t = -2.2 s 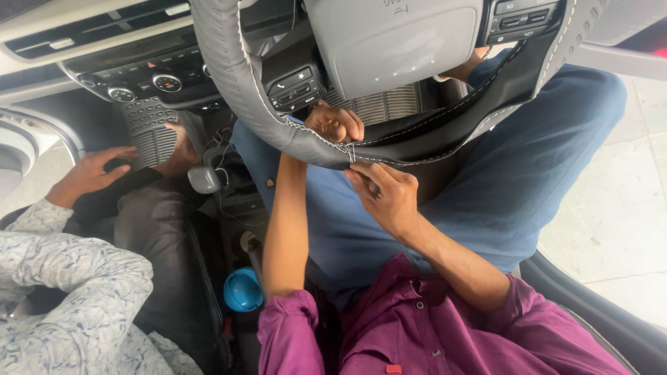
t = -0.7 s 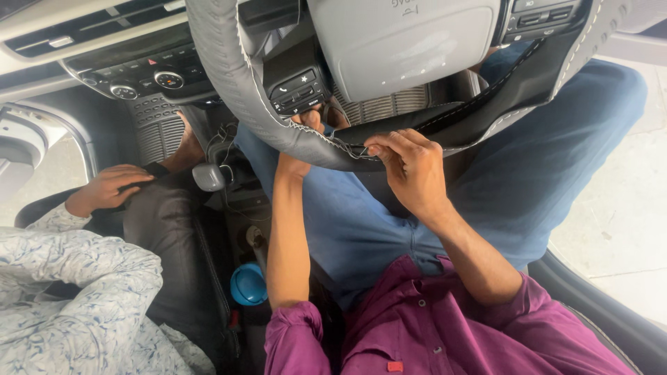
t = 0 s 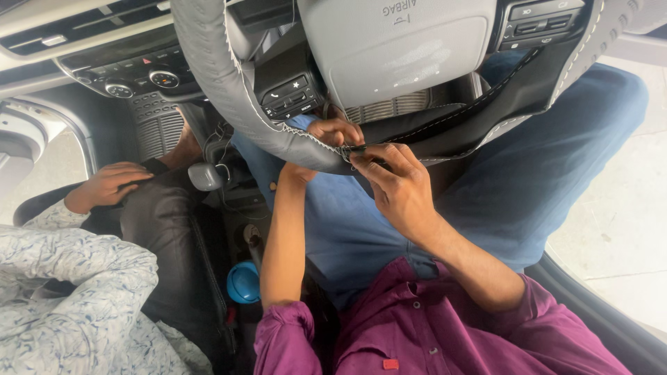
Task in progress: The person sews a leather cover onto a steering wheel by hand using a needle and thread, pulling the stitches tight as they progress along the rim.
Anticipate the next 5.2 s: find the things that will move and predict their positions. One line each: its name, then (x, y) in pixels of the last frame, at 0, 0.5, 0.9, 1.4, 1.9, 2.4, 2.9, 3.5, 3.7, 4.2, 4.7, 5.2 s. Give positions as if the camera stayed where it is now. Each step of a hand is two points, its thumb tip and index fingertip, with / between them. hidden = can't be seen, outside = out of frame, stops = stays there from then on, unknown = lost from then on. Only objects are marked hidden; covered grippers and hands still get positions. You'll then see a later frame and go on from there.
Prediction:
sewing needle with white thread: (347, 153) (348, 146) (348, 144) (343, 141) (343, 138) (352, 139) (345, 135) (351, 126) (351, 138) (353, 156) (360, 164) (356, 157)
left hand: (341, 137)/(353, 140) (321, 105)/(328, 112) (330, 72)/(328, 72) (325, 80)/(317, 74) (337, 71)/(326, 61) (346, 81)/(339, 78) (329, 64)/(329, 69) (333, 92)/(350, 88) (330, 98)/(358, 78) (347, 97)/(340, 117) (304, 93)/(314, 104) (355, 141)/(371, 141)
right hand: (362, 169)/(353, 155) (368, 231)/(367, 220) (346, 135)/(348, 128) (360, 104)/(351, 99) (365, 114)/(356, 109) (373, 104)/(365, 101) (355, 133)/(345, 108) (386, 194)/(378, 170) (357, 131)/(354, 113) (364, 185)/(362, 173) (372, 177)/(369, 170) (358, 175)/(363, 166)

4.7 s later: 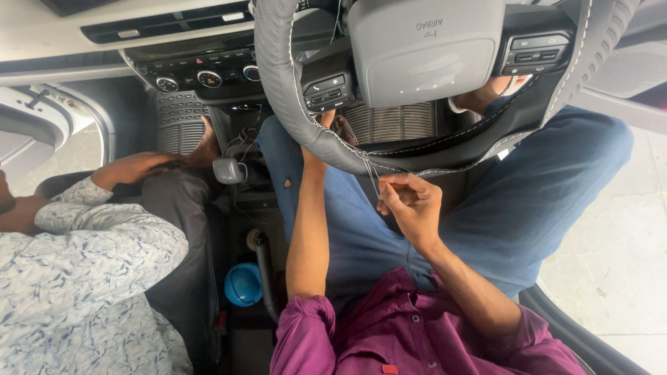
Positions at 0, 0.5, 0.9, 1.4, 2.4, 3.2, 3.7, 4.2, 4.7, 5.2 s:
sewing needle with white thread: (372, 175) (371, 165) (378, 163) (376, 167) (369, 165) (371, 168) (370, 162) (370, 161) (362, 157) (363, 159)
left hand: (328, 105)/(335, 117) (372, 150)/(386, 153) (384, 140)/(380, 141) (385, 146)/(384, 154) (355, 146)/(365, 149) (354, 136)/(373, 140) (321, 136)/(330, 139) (340, 138)/(354, 142) (335, 142)/(340, 145) (343, 133)/(358, 133)
right hand: (384, 185)/(381, 179) (371, 181)/(377, 172) (375, 188)/(385, 171) (391, 166)/(394, 149) (398, 160)/(395, 150) (393, 157)/(389, 151) (394, 155)/(390, 147) (394, 158)/(388, 152) (382, 171)/(379, 159) (379, 173)/(374, 165)

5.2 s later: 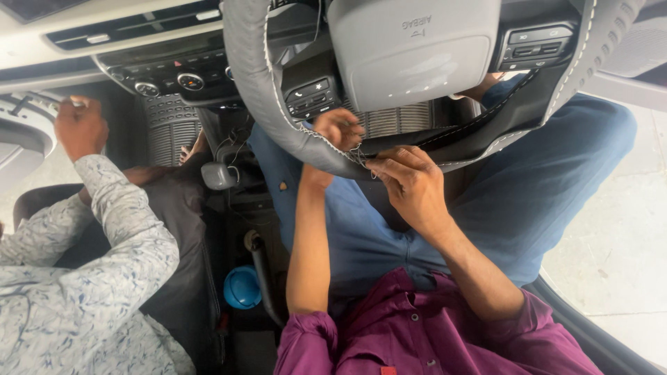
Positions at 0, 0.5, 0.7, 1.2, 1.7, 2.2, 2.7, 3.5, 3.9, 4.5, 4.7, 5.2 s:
left hand: (336, 128)/(352, 127) (363, 140)/(359, 151) (366, 134)/(354, 144) (370, 140)/(359, 151) (364, 138)/(362, 151) (349, 137)/(343, 151) (346, 124)/(349, 117) (340, 99)/(343, 110) (366, 98)/(367, 109) (369, 102)/(365, 103) (368, 100)/(369, 96) (382, 110)/(371, 122)
right hand: (375, 170)/(370, 162) (376, 178)/(369, 163) (373, 184)/(368, 163) (372, 175)/(372, 159) (383, 163)/(384, 156) (379, 164)/(377, 158) (380, 178)/(371, 166) (403, 161)/(395, 157) (375, 108)/(376, 102) (382, 116)/(371, 108) (383, 116)/(377, 112) (384, 111)/(381, 106)

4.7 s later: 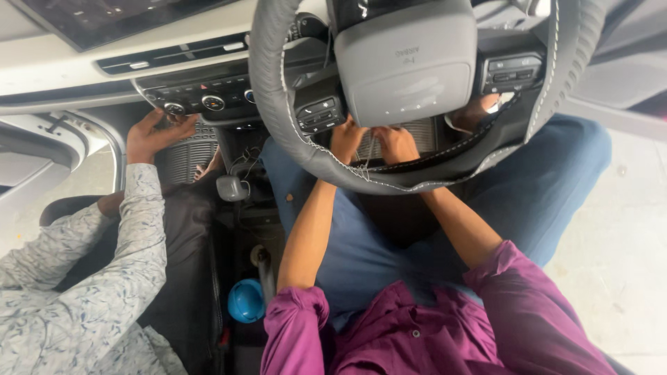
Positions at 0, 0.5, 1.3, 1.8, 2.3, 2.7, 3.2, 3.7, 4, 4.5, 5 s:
sewing needle with white thread: (365, 161) (365, 169) (363, 170) (371, 164) (357, 158) (365, 165) (375, 187) (367, 173) (366, 175) (374, 178) (379, 167)
left hand: (372, 122)/(373, 118) (385, 132)/(375, 143) (357, 113)/(352, 129) (357, 116)/(359, 126) (335, 131)/(358, 116) (340, 142)/(354, 124) (346, 140)/(344, 163) (330, 132)/(347, 143) (350, 133)/(369, 130) (370, 164)/(378, 172) (380, 131)/(376, 138)
right hand: (386, 137)/(380, 134) (387, 132)/(385, 128) (370, 154)/(362, 144) (370, 161)/(368, 150) (388, 232)/(376, 211) (366, 161)/(364, 151) (384, 216)/(382, 203) (384, 199)/(383, 188) (379, 201)/(380, 192) (374, 194)/(380, 188) (384, 190)/(392, 174)

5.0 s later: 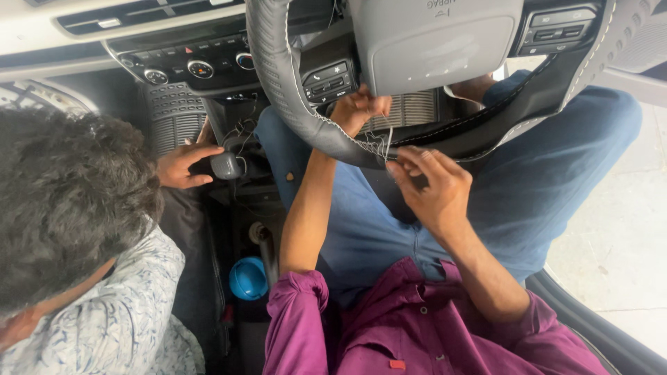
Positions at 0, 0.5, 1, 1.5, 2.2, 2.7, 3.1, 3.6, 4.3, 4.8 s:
sewing needle with white thread: (384, 144) (382, 162) (375, 155) (378, 156) (377, 155) (365, 152) (367, 144) (367, 141) (373, 143) (368, 144)
left hand: (384, 104)/(378, 112) (383, 134)/(381, 137) (341, 127)/(333, 138) (334, 113)/(350, 123) (373, 136)/(378, 142) (330, 104)/(347, 101) (348, 86)/(351, 89) (366, 88)/(363, 100) (368, 93)/(366, 101) (350, 84)/(350, 89)
right hand: (390, 168)/(399, 150) (400, 150)/(397, 138) (394, 144)/(390, 138) (397, 147)/(390, 142) (396, 172)/(382, 150) (384, 175)/(381, 166) (372, 105)/(370, 103) (369, 121)/(368, 114) (383, 120)/(382, 108) (374, 134)/(372, 126)

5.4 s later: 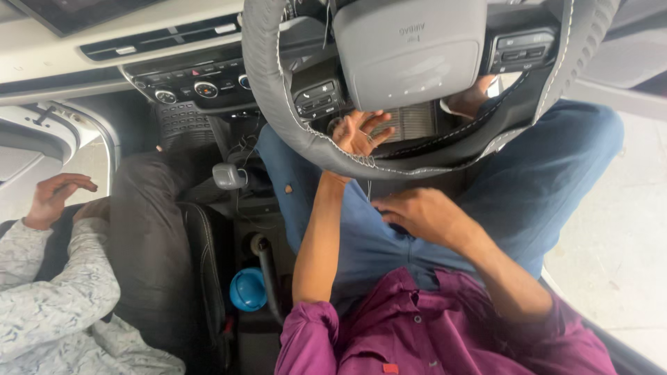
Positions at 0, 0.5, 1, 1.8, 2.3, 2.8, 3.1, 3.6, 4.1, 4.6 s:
sewing needle with white thread: (369, 159) (371, 155) (373, 165) (378, 163) (380, 172) (379, 173) (378, 172) (377, 172) (379, 167) (382, 152)
left hand: (345, 118)/(372, 108) (341, 129)/(376, 106) (330, 117)/(352, 123) (380, 129)/(379, 126) (375, 149)/(380, 159) (368, 138)/(387, 162) (367, 139)/(388, 159) (374, 153)/(378, 156) (351, 112)/(362, 115) (382, 106)/(381, 114)
right hand: (385, 223)/(377, 204) (377, 152)/(373, 143) (392, 188)/(393, 181) (388, 180)/(398, 158) (395, 159)/(392, 149) (396, 156)/(391, 149) (388, 163)/(385, 155) (389, 180)/(382, 163) (385, 184)/(379, 176) (400, 105)/(393, 99)

